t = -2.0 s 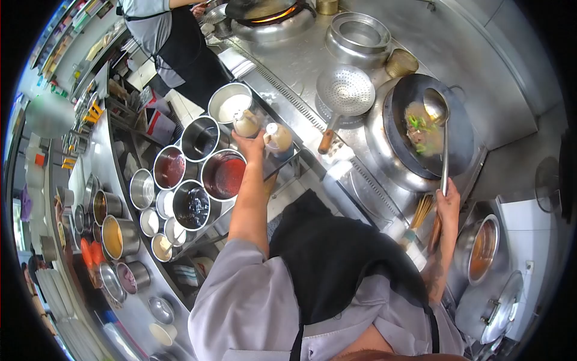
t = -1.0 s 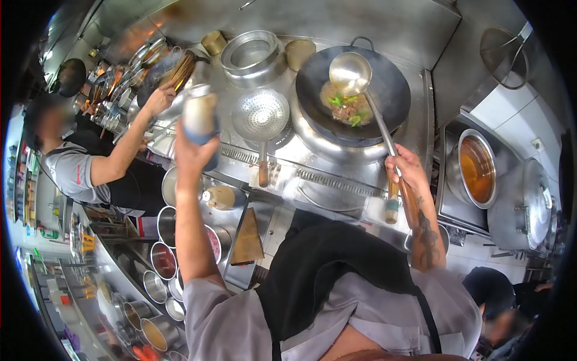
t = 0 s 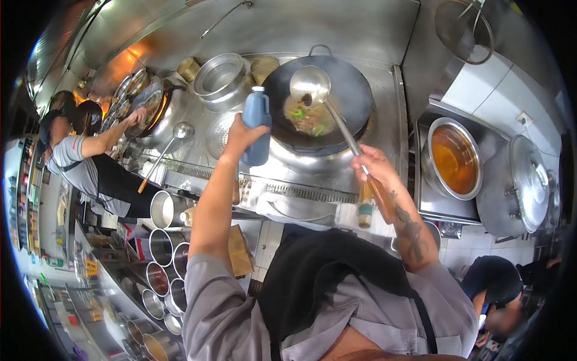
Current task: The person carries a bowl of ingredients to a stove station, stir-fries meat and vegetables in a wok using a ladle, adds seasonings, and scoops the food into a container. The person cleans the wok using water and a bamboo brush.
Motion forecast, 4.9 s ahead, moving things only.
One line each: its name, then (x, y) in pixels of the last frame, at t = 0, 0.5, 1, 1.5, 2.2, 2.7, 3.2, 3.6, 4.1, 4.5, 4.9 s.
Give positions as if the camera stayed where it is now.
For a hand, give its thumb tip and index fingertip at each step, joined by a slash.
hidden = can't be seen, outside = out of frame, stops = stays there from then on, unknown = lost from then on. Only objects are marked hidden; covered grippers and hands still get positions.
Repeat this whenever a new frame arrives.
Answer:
long steel ladle with wooden handle: (347, 135) (345, 125) (330, 131) (330, 141) (337, 139) (344, 131) (347, 123) (233, 151) (176, 200) stops
dark sauce squeeze bottle: (256, 126) (150, 188) (158, 221) (177, 216) stops
left hand: (265, 129)/(247, 117) (158, 186)/(142, 182) (166, 215)/(153, 214) (189, 215)/(173, 215) (283, 186)/(277, 168) (322, 155)/(316, 158) (315, 156)/(311, 147) (142, 200)/(143, 198) (178, 213)/(170, 208) stops
right hand: (355, 160)/(349, 152) (347, 146)/(346, 140) (339, 155)/(336, 151) (337, 167)/(336, 158) (348, 161)/(350, 154) (352, 160)/(354, 144) (352, 162)/(358, 148) (260, 185)/(255, 174) (190, 212)/(190, 211) (185, 212)/(185, 211) (185, 210)/(185, 210)

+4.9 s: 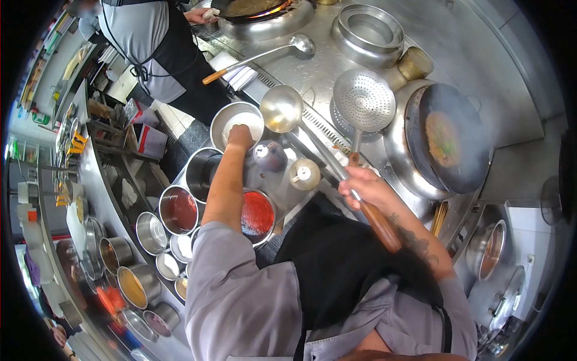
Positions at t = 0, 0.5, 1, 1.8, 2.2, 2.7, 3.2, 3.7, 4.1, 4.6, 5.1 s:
long steel ladle with wooden handle: (326, 155) (331, 159) (344, 161) (407, 174) (374, 167) (356, 166) (367, 174) (470, 193) (475, 196) (468, 196) (470, 203)
small white cloth: (364, 191) (364, 191) (364, 191) (364, 191) (364, 191) (364, 191) (364, 191) (364, 191) (364, 191) (371, 168) (408, 184)
left hand: (252, 139)/(245, 132) (251, 139)/(246, 133) (283, 112)/(281, 107) (239, 138)/(235, 138) (245, 141)/(240, 139) (248, 141)/(244, 140) (295, 112)/(292, 111) (385, 144)/(384, 136) (372, 187)/(372, 164) (376, 181)/(372, 163) (415, 163)/(420, 179)
right hand: (343, 184)/(336, 180) (343, 183)/(345, 184) (356, 187)/(356, 189) (409, 197)/(407, 197) (385, 194)/(383, 193) (369, 193)/(370, 193) (382, 200)/(378, 199) (466, 219)/(461, 211) (466, 210)/(466, 209) (464, 212)/(462, 210) (465, 222)/(463, 216)

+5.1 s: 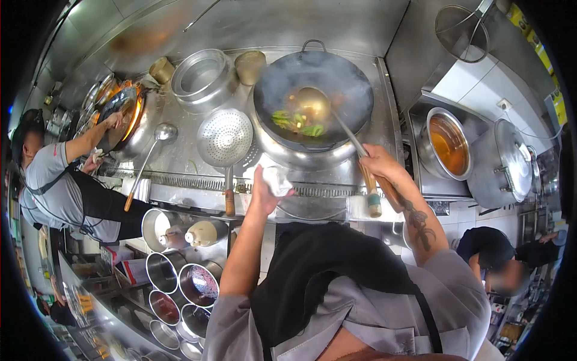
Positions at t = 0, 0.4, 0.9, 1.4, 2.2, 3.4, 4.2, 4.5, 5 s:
long steel ladle with wooden handle: (353, 139) (346, 141) (348, 144) (362, 153) (360, 141) (347, 117) (372, 152) (376, 143) (369, 158)
black wok: (313, 99) (313, 99) (314, 100) (311, 119) (312, 109) (312, 104) (314, 110) (314, 113) (314, 122)
small white cloth: (276, 180) (309, 151) (306, 147) (314, 167) (304, 160) (300, 151) (313, 161) (311, 158) (305, 172)
left hand: (258, 164)/(281, 168) (301, 136)/(314, 139) (315, 138)/(315, 141) (326, 154)/(327, 153) (311, 152)/(314, 154) (309, 144)/(308, 146) (321, 152)/(322, 151) (319, 146)/(320, 146) (316, 155)/(317, 154)
right hand: (362, 161)/(358, 157) (355, 162)/(352, 159) (360, 167)/(362, 158) (395, 178)/(386, 158) (394, 170)/(387, 154) (359, 137)/(359, 125) (406, 177)/(395, 159) (409, 167)/(401, 152) (406, 183)/(396, 166)

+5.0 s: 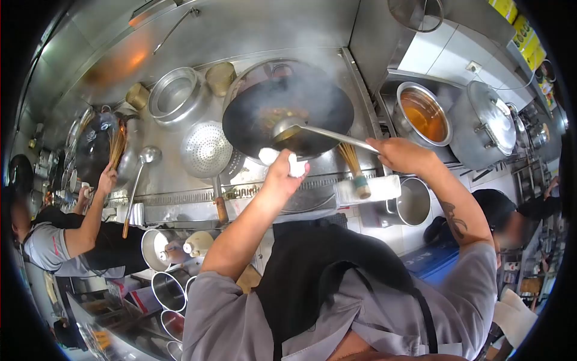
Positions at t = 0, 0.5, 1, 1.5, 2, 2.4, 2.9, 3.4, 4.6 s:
long steel ladle with wooden handle: (343, 138) (334, 133) (336, 127) (342, 125) (328, 163) (359, 152) (330, 166) (334, 166) outside
black wok: (288, 117) (285, 109) (286, 109) (288, 109) (299, 119) (295, 122) (288, 112) (288, 124) hidden
small white cloth: (283, 162) (276, 154) (276, 154) (270, 161) (272, 167) (265, 178) (266, 175) (263, 178) (407, 313)
left hand: (292, 145)/(293, 144) (284, 141)/(284, 142) (281, 142)/(284, 144) (278, 152)/(278, 154) (286, 162)/(287, 162) (281, 173)/(280, 176) (281, 181)/(272, 168) (273, 168)/(272, 171) (409, 318)/(407, 315)
right hand: (383, 154)/(371, 140) (372, 148)/(362, 138) (366, 148)/(358, 137) (372, 161)/(369, 141) (340, 175)/(333, 173) (380, 167)/(365, 165) (346, 184)/(339, 181) (357, 199)/(340, 184) outside

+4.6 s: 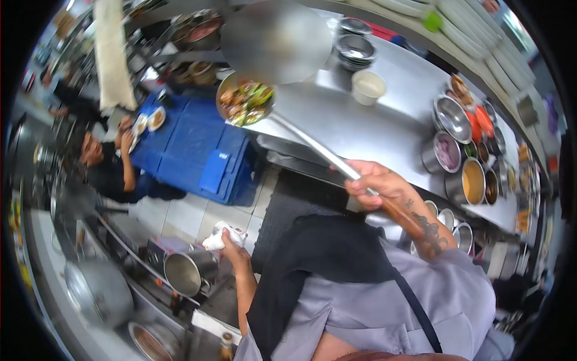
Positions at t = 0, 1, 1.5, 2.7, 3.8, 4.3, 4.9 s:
long steel ladle with wooden handle: (320, 151) (398, 116) (397, 120) (400, 114) (204, 307) outside outside
small white cloth: (224, 237) (226, 237) (229, 235) (237, 226) (259, 343) outside outside
left hand: (223, 230)/(223, 227) (234, 231)/(230, 227) (238, 231)/(233, 230) (245, 223)/(241, 221) (253, 341)/(251, 341) outside (319, 360)/outside
right hand: (354, 186)/(335, 169) (399, 144)/(399, 130) (401, 148)/(406, 129) (409, 145)/(412, 127) (234, 289)/(226, 291) outside outside

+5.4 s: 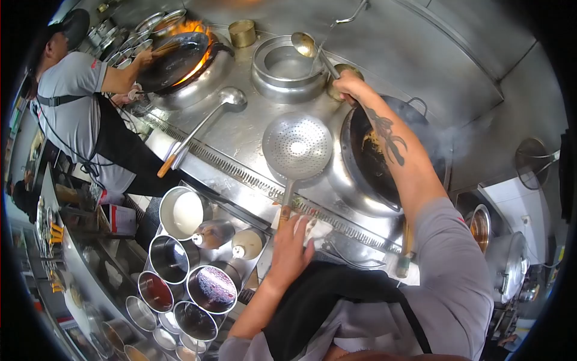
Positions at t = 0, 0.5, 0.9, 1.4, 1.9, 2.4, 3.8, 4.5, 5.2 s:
long steel ladle with wooden handle: (331, 69) (340, 78) (448, 170) (486, 239) (429, 229) (446, 193) (421, 125) (453, 141) (305, 79)
left hand: (310, 240)/(305, 217) (295, 241)/(289, 221) (352, 107)/(351, 111) (401, 122)/(401, 125) (414, 198)/(412, 195) (408, 213)/(402, 213) (354, 111)/(353, 113) (362, 103)/(360, 111) (317, 202)/(310, 197)
right hand: (339, 87)/(342, 92) (357, 82)/(352, 86) (446, 174)/(447, 181) (462, 274)/(467, 260) (416, 273)/(420, 264) (439, 222)/(438, 221) (443, 145)/(429, 143) (460, 196)/(466, 173) (312, 73)/(312, 75)

